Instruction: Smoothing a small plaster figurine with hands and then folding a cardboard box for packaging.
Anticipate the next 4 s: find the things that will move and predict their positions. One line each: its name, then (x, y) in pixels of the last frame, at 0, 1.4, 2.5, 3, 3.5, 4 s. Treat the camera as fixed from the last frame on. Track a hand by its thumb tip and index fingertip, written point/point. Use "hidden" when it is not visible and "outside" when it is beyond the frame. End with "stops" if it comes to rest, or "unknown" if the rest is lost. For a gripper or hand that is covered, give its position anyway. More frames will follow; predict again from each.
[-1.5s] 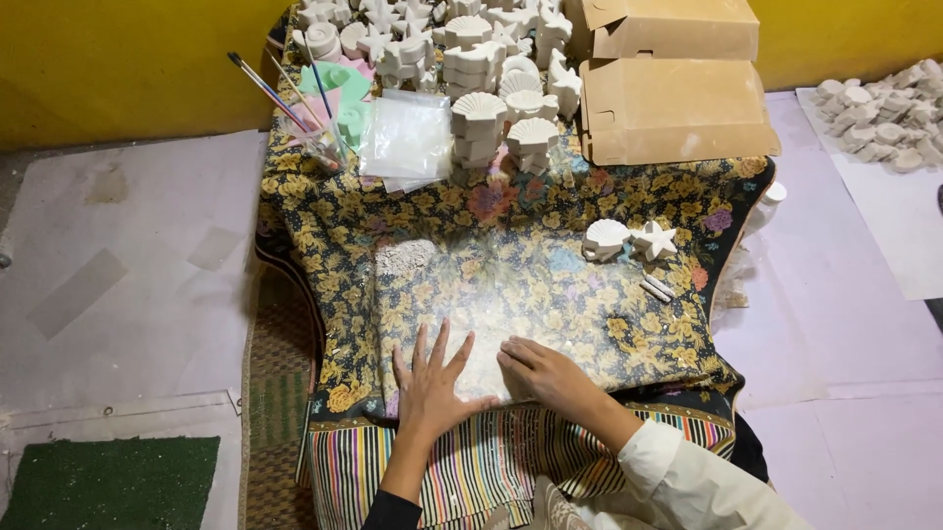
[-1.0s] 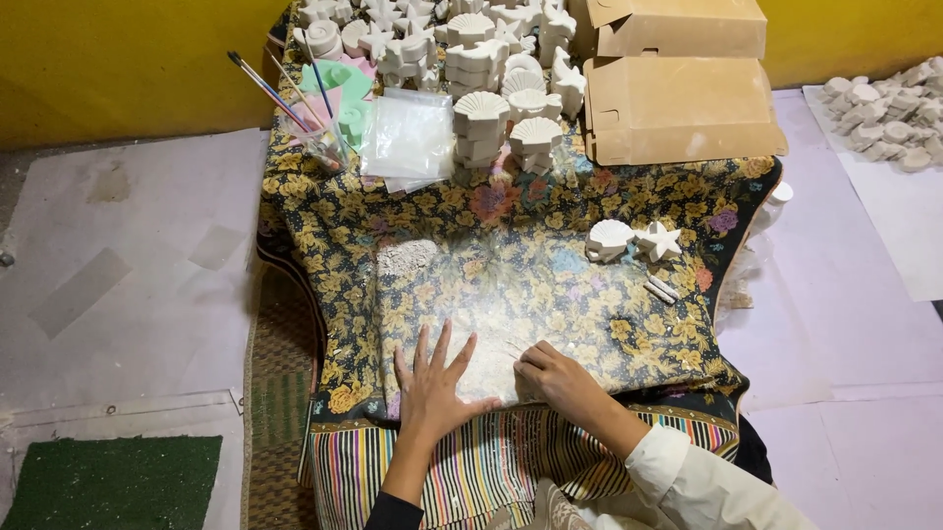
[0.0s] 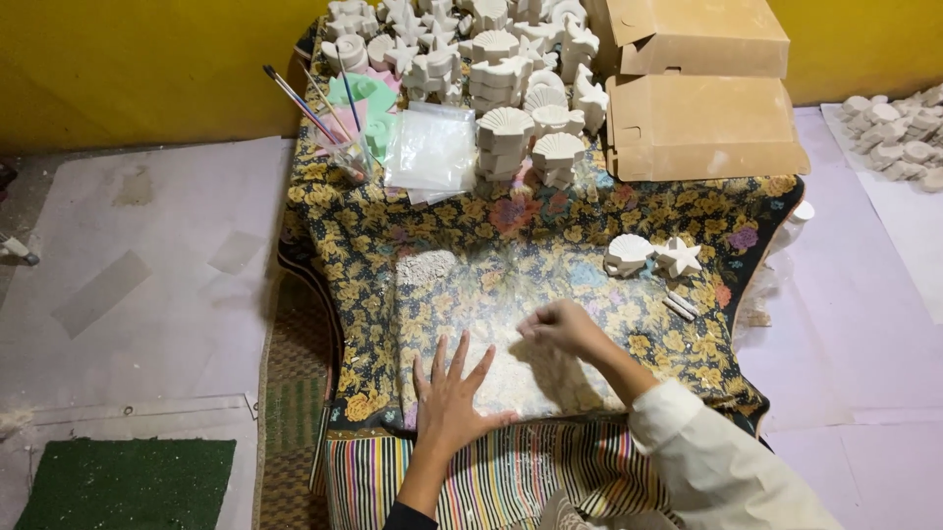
left hand: (519, 415)/(493, 349) (517, 392)/(482, 341) (520, 403)/(513, 330) (526, 410)/(529, 341) (528, 417)/(531, 338) (530, 417)/(530, 341)
right hand: (526, 331)/(526, 335) (524, 311)/(512, 310) (549, 393)/(526, 384) (558, 402)/(534, 382) (547, 402)/(532, 381) (561, 400)/(546, 385)

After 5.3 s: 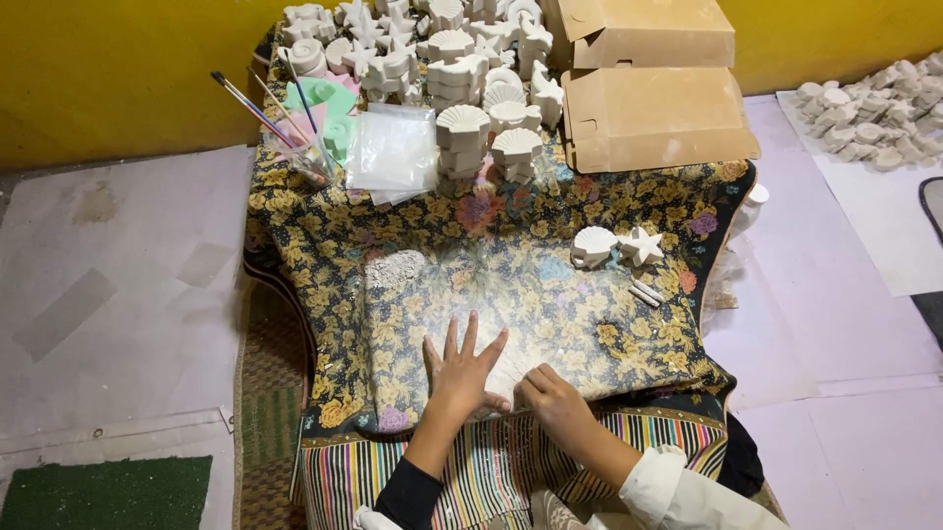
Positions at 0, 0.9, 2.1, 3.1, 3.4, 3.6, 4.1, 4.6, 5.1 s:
left hand: (506, 408)/(505, 328) (425, 388)/(421, 374) (420, 394)/(420, 383) (511, 404)/(485, 351) (512, 407)/(485, 354) (514, 407)/(485, 354) (512, 405)/(484, 353) (510, 403)/(484, 351) (501, 405)/(476, 367)
right hand: (531, 394)/(523, 393) (467, 290)/(464, 291) (448, 263)/(434, 248) (524, 400)/(504, 382) (541, 394)/(509, 379) (545, 393)/(519, 380) (541, 392)/(535, 386) (527, 346)/(526, 347) (426, 247)/(421, 242)

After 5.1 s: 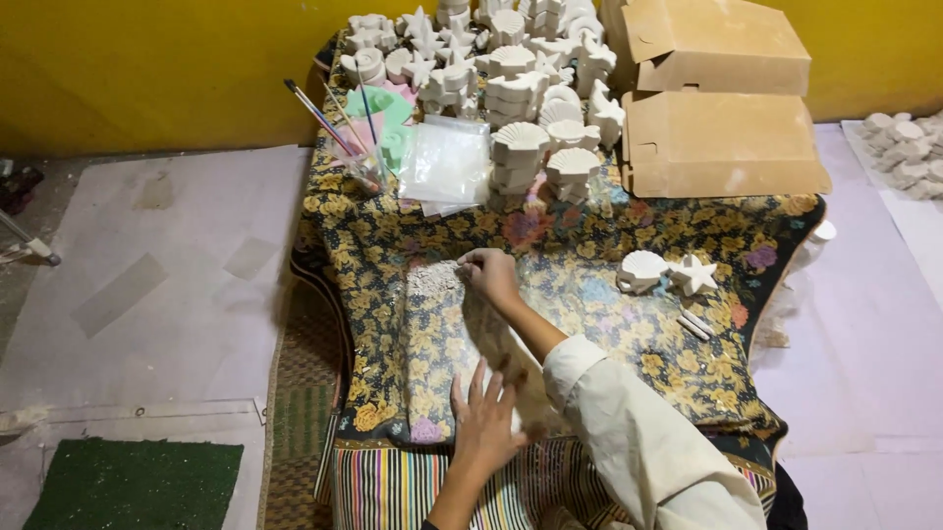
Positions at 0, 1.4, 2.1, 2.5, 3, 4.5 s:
left hand: (534, 435)/(508, 393) (571, 437)/(563, 383) (570, 442)/(568, 381) (572, 439)/(567, 381) (562, 441)/(567, 379) (569, 435)/(564, 383)
right hand: (467, 268)/(462, 262) (586, 425)/(572, 399) (574, 430)/(560, 411) (580, 426)/(568, 403) (564, 431)/(553, 402) (565, 372)/(566, 369)

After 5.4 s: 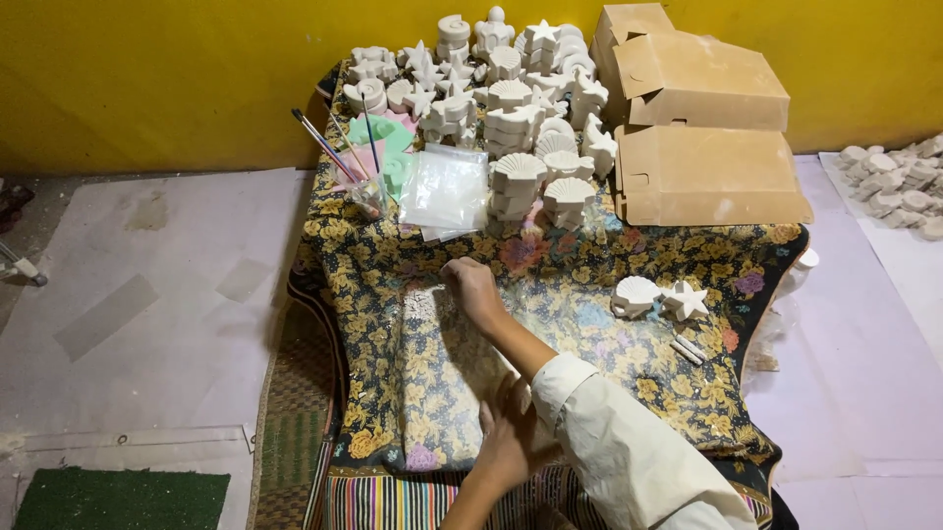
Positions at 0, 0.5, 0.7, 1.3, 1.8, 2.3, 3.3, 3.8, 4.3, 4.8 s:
brown cardboard box blank: (704, 130) (704, 130) (704, 130) (704, 130) (704, 130) (704, 137) (775, 39) (914, 44) (868, 213) (587, 404)
left hand: (572, 451)/(539, 389) (444, 345)/(464, 323) (485, 359)/(497, 344) (535, 387)/(529, 355) (509, 447)/(547, 419) (433, 438)/(451, 419) (425, 439)/(441, 419) (429, 443)/(443, 423) (501, 432)/(528, 407) (442, 413)/(467, 403)
right hand: (452, 279)/(442, 277) (481, 348)/(487, 312) (502, 389)/(507, 352) (561, 403)/(539, 378) (648, 264)/(674, 218) (690, 223)/(682, 188) (847, 90)/(848, 85) outside outside (738, 470)/(728, 469)

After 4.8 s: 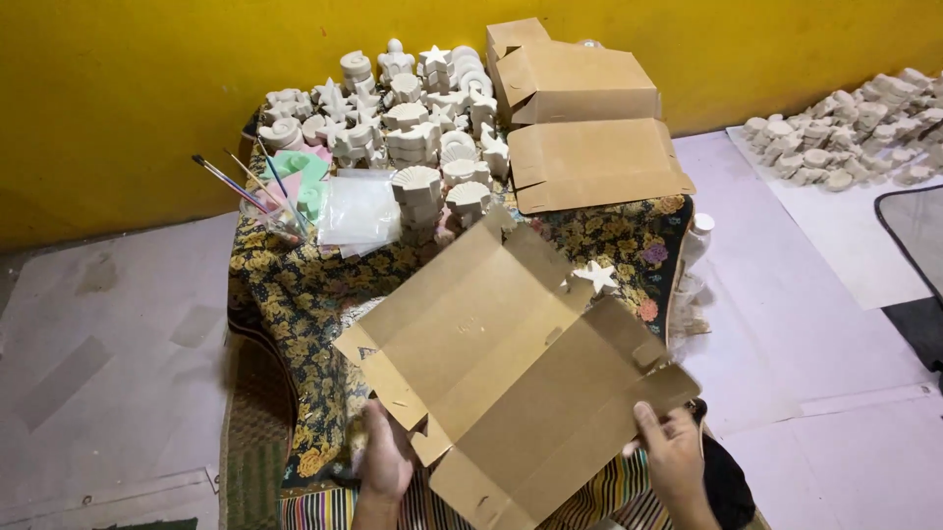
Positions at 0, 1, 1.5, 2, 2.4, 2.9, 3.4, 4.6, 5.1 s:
brown cardboard box blank: (508, 375) (454, 339) (454, 336) (457, 338) (456, 338) (456, 330) (454, 328) (462, 366) (472, 411)
left hand: (368, 402)/(398, 393) (459, 384)/(445, 352) (471, 399)/(450, 357) (459, 399)/(429, 361) (457, 400)/(426, 374) (468, 392)/(430, 341) (456, 371)/(412, 325) (439, 466)/(467, 442) (472, 476)/(467, 470)
right hand: (640, 409)/(635, 411) (489, 415)/(486, 402) (475, 397)/(478, 358) (506, 387)/(509, 348) (506, 385)/(507, 343) (474, 367)/(473, 326) (484, 348)/(498, 308) (513, 447)/(518, 407) (486, 427)/(480, 384)

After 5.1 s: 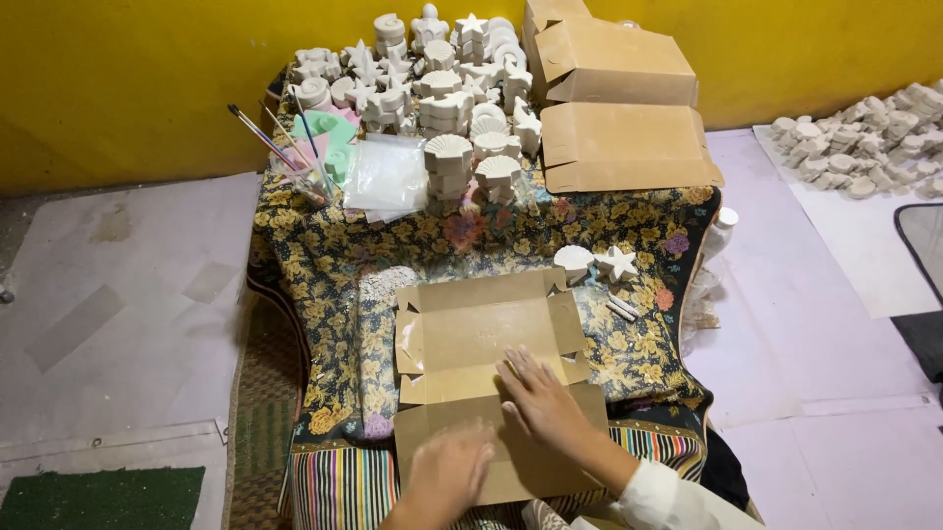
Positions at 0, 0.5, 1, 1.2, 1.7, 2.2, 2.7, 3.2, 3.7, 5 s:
brown cardboard box blank: (497, 386) (490, 386) (491, 385) (489, 385) (494, 384) (496, 389) (496, 392) (493, 336) (491, 323) (488, 311)
left hand: (487, 451)/(482, 445) (481, 370)/(462, 328) (469, 346)/(454, 333) (472, 340)/(452, 331) (465, 340)/(436, 306) (441, 356)/(419, 324) (410, 359)/(384, 330) (399, 303)/(391, 296) (400, 329)/(398, 317) (484, 387)/(473, 352)
right hand: (503, 404)/(500, 363) (501, 368)/(499, 333) (523, 347)/(525, 317) (518, 338)/(525, 320) (509, 332)/(530, 291) (535, 345)/(542, 310) (566, 342)/(583, 304) (570, 284)/(572, 274) (575, 324)/(572, 308) (502, 389)/(501, 354)

